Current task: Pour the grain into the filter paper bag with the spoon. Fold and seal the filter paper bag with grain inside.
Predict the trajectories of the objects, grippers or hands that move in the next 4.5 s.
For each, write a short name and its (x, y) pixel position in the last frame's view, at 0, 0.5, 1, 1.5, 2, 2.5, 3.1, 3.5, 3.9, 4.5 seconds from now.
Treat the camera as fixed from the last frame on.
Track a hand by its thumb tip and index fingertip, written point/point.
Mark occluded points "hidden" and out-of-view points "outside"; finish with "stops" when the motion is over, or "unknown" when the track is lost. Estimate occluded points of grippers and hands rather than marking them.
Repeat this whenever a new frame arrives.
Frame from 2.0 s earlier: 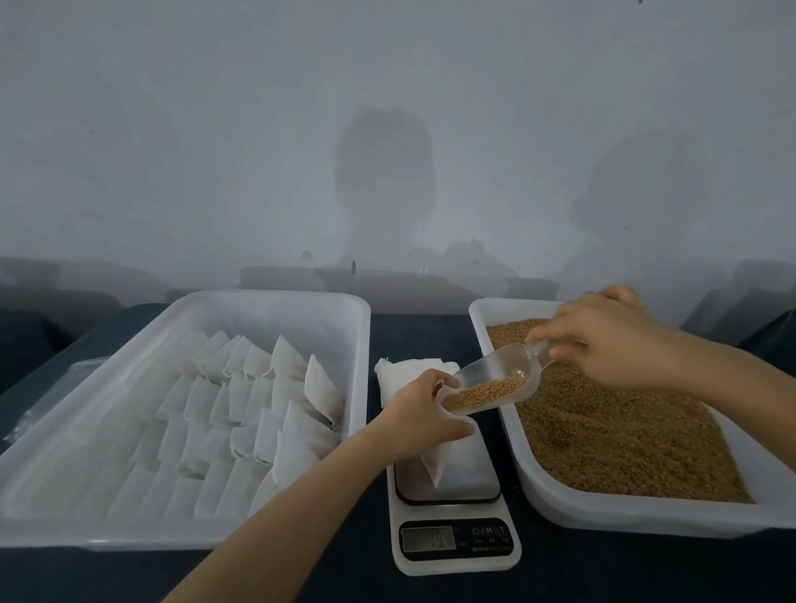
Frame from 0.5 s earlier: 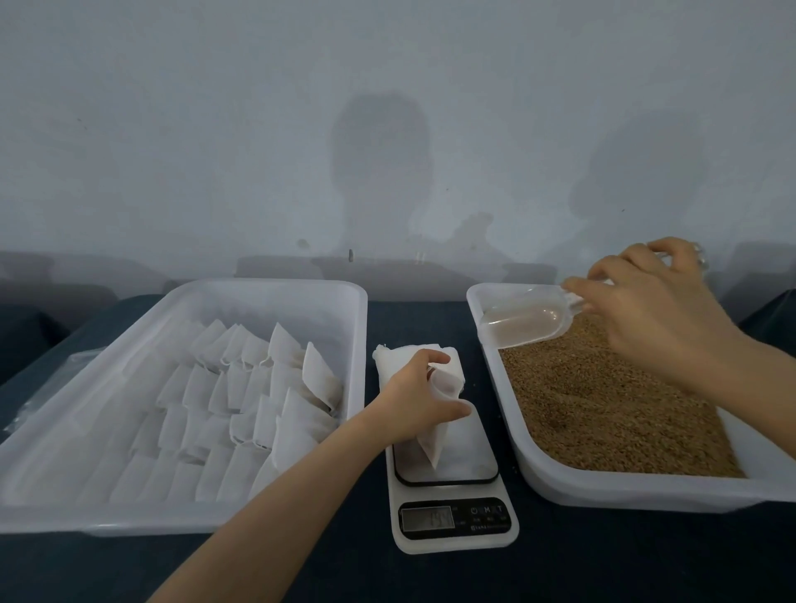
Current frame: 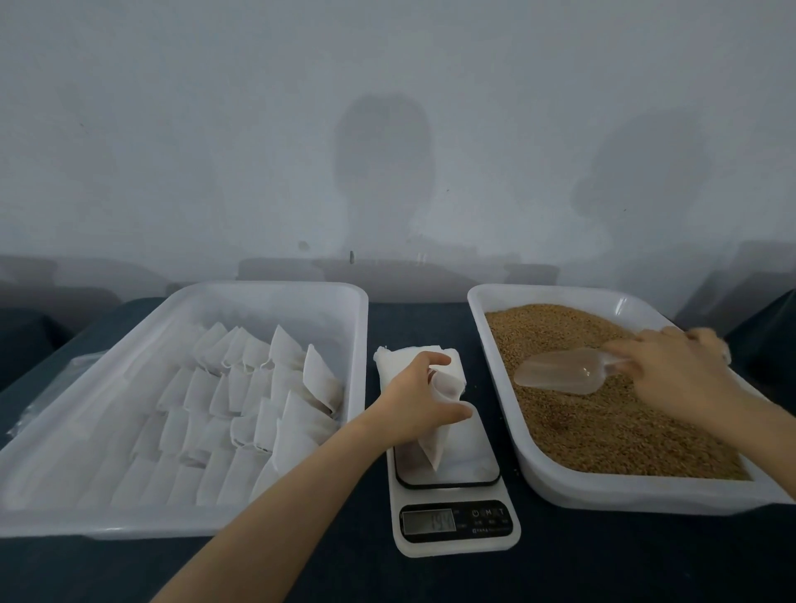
clear plastic scoop: (568, 370) (566, 388) (582, 386) stops
white filter paper bag: (437, 433) (437, 435) (436, 433) (437, 425) (442, 394) (438, 411) (439, 412) (439, 411) (438, 413) (441, 421)
left hand: (472, 404)/(450, 354) (472, 403)/(450, 354) (472, 405)/(450, 354) (455, 408)/(441, 356) (423, 370)/(421, 373) (418, 346)/(418, 379) (411, 340)/(417, 373) (411, 338)/(415, 369) (428, 354)/(421, 372) (447, 406)/(423, 408)
right hand: (622, 359)/(595, 345) (610, 389)/(593, 384) (490, 381)/(477, 364) (447, 393)/(444, 396) (465, 373)/(457, 359) (466, 381)/(455, 374) (468, 381)/(455, 374) (467, 381)/(454, 373) (460, 393)/(452, 378) (458, 389)/(450, 389)

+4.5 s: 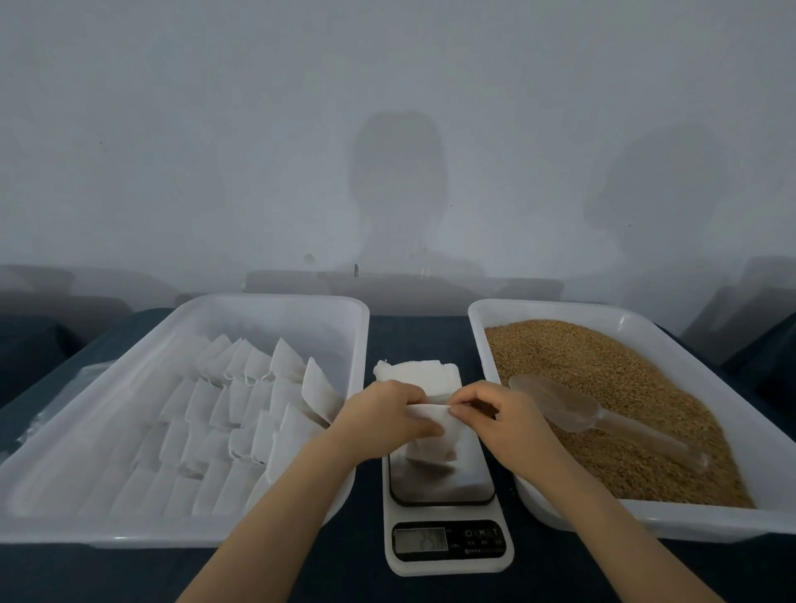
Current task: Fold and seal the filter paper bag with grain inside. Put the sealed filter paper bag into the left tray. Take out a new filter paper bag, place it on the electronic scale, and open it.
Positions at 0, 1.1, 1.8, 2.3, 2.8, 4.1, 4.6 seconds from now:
white filter paper bag: (434, 438) (313, 358) stops
white filter paper bag: hidden hidden (428, 376) (417, 343) (467, 383) (458, 425) (474, 446)
left hand: (442, 423)/(418, 424) (302, 328)/(300, 318) (416, 388)/(411, 387) (419, 352)/(419, 344) (462, 435)/(467, 454) (465, 429)/(457, 444) (502, 469)/(491, 382)
right hand: (452, 406)/(444, 405) (492, 372)/(477, 367) (520, 364)/(505, 359) (486, 368)/(473, 368) (486, 389)/(479, 392) (469, 426)/(457, 434) (484, 434)/(483, 451)

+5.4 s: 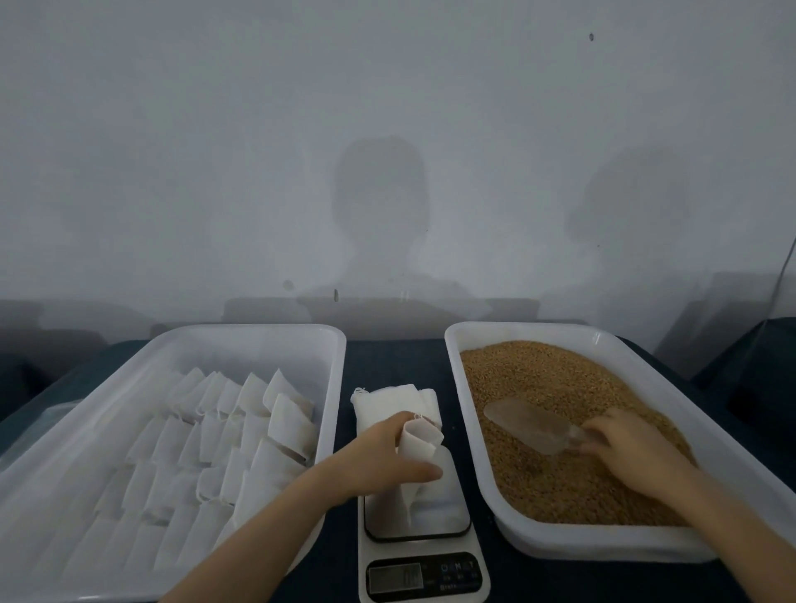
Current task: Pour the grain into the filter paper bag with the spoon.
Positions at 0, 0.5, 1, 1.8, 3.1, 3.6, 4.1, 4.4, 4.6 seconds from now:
clear plastic scoop: (540, 428) (588, 428) (564, 430) (551, 411) (478, 423) (471, 421) (458, 411) (439, 413) (432, 414)
white filter paper bag: (417, 458) (421, 457) (417, 456) (419, 461) (410, 494) (409, 496) (408, 491) stops
left hand: (441, 471)/(437, 424) (443, 467)/(440, 413) (441, 463)/(436, 420) (443, 472)/(437, 415) (450, 470)/(440, 439) (453, 466)/(443, 432) (449, 456)/(435, 423) stops
right hand: (572, 439)/(570, 429) (623, 421)/(591, 395) (607, 428)/(584, 410) (606, 426)/(580, 394) (517, 391)/(489, 379) (508, 378)/(476, 369) (499, 369)/(462, 363) (501, 365)/(473, 374) (491, 354)/(477, 379)

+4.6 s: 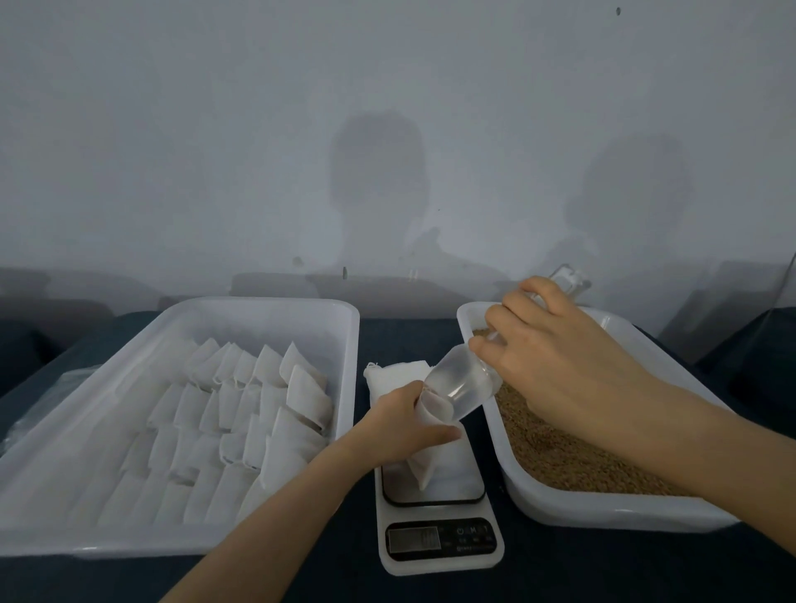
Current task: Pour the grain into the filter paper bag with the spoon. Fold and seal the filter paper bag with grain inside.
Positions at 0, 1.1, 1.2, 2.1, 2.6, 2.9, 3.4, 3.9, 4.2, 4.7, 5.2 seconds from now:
clear plastic scoop: (464, 382) (572, 424) (568, 426) (585, 425) (536, 385) (495, 382) (476, 381) (460, 378) (474, 373) (544, 402) (549, 403)
white filter paper bag: (424, 458) (427, 454) (427, 454) (428, 453) (427, 455) (426, 455) (425, 456) (425, 447) (429, 439) (433, 422) (433, 424)
left hand: (462, 425)/(440, 396) (463, 423)/(443, 397) (462, 423)/(443, 397) (463, 423)/(444, 395) (461, 425)/(444, 396) (461, 424)/(445, 397) (465, 422)/(446, 394) (446, 427)/(441, 391) (415, 416)/(431, 402) (438, 406)/(419, 404) (432, 396)/(423, 391)
right hand: (530, 322)/(504, 351) (624, 411)/(580, 393) (619, 412)/(576, 396) (631, 427)/(606, 404) (590, 384)/(563, 363) (543, 366)/(516, 351) (516, 346)/(482, 335) (538, 337)/(483, 335) (569, 349)/(509, 332) (591, 418)/(574, 418) (448, 400)/(444, 384)

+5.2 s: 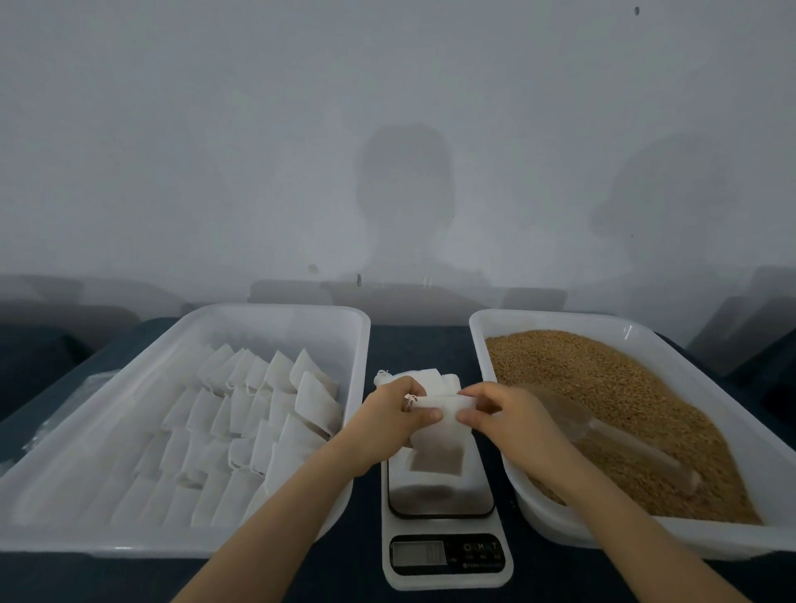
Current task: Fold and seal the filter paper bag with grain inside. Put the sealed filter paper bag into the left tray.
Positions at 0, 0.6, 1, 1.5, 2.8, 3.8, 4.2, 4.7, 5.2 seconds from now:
white filter paper bag: (439, 434) (436, 438) (436, 438) (437, 439) (387, 361) (339, 366) (323, 368) stops
white filter paper bag: hidden hidden hidden hidden hidden hidden (428, 388) (431, 383) (421, 370)
left hand: (439, 405)/(429, 400) (429, 381)/(436, 402) (422, 377)/(437, 405) (422, 377)/(437, 404) (381, 343)/(367, 368) (364, 311)/(368, 306) (419, 409)/(408, 397) (415, 375)/(414, 375) (417, 379)/(425, 366)
right hand: (455, 410)/(451, 393) (465, 399)/(461, 415) (470, 397)/(465, 417) (470, 397)/(460, 417) (482, 390)/(469, 389) (499, 383)/(484, 377) (511, 382)/(496, 377) (514, 383)/(499, 378) (468, 377)/(457, 376)

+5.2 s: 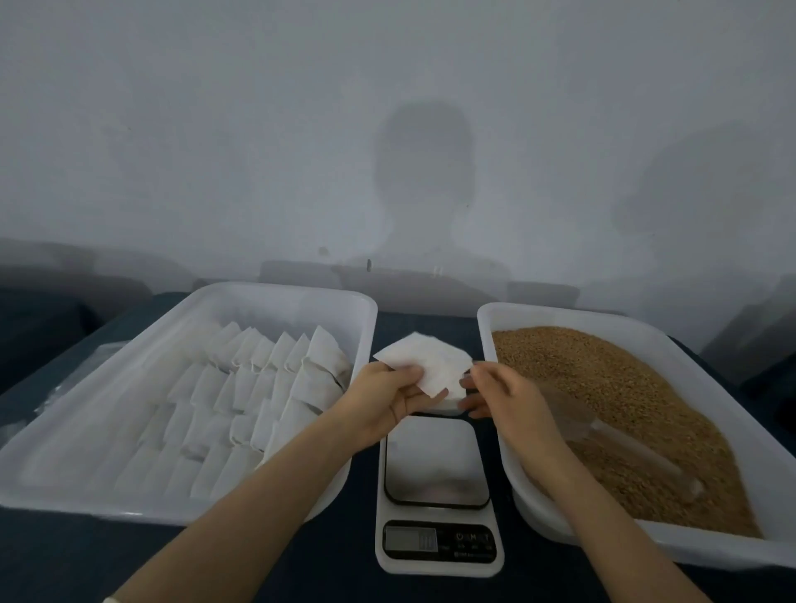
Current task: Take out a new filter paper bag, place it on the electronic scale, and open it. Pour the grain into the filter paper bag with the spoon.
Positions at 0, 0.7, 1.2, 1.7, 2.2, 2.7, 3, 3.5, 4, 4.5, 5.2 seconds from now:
clear plastic scoop: (568, 415) (568, 415) (568, 415) (568, 415) (568, 415) (568, 415) (568, 415) (568, 415) (568, 415) (563, 412) (569, 395)
white filter paper bag: (425, 361) (455, 394) (445, 406) (444, 400) (446, 404) (448, 396) (443, 414) (433, 411) (439, 423) stops
left hand: (420, 369)/(430, 356) (448, 385)/(447, 378) (451, 399)/(443, 406) (445, 391)/(446, 402) (446, 394)/(444, 405) (451, 412)/(440, 412) (460, 443)/(459, 377) (448, 428)/(442, 401) (463, 436)/(452, 390) (461, 442)/(457, 400) (456, 436)/(458, 390)
right hand: (472, 370)/(461, 368) (456, 382)/(453, 394) (457, 390)/(453, 397) (446, 394)/(441, 392) (456, 397)/(451, 387) (453, 407)/(463, 427) (449, 408)/(454, 419) (441, 410)/(440, 417) (443, 405)/(445, 414) (589, 436)/(601, 417) (609, 401)/(588, 386)

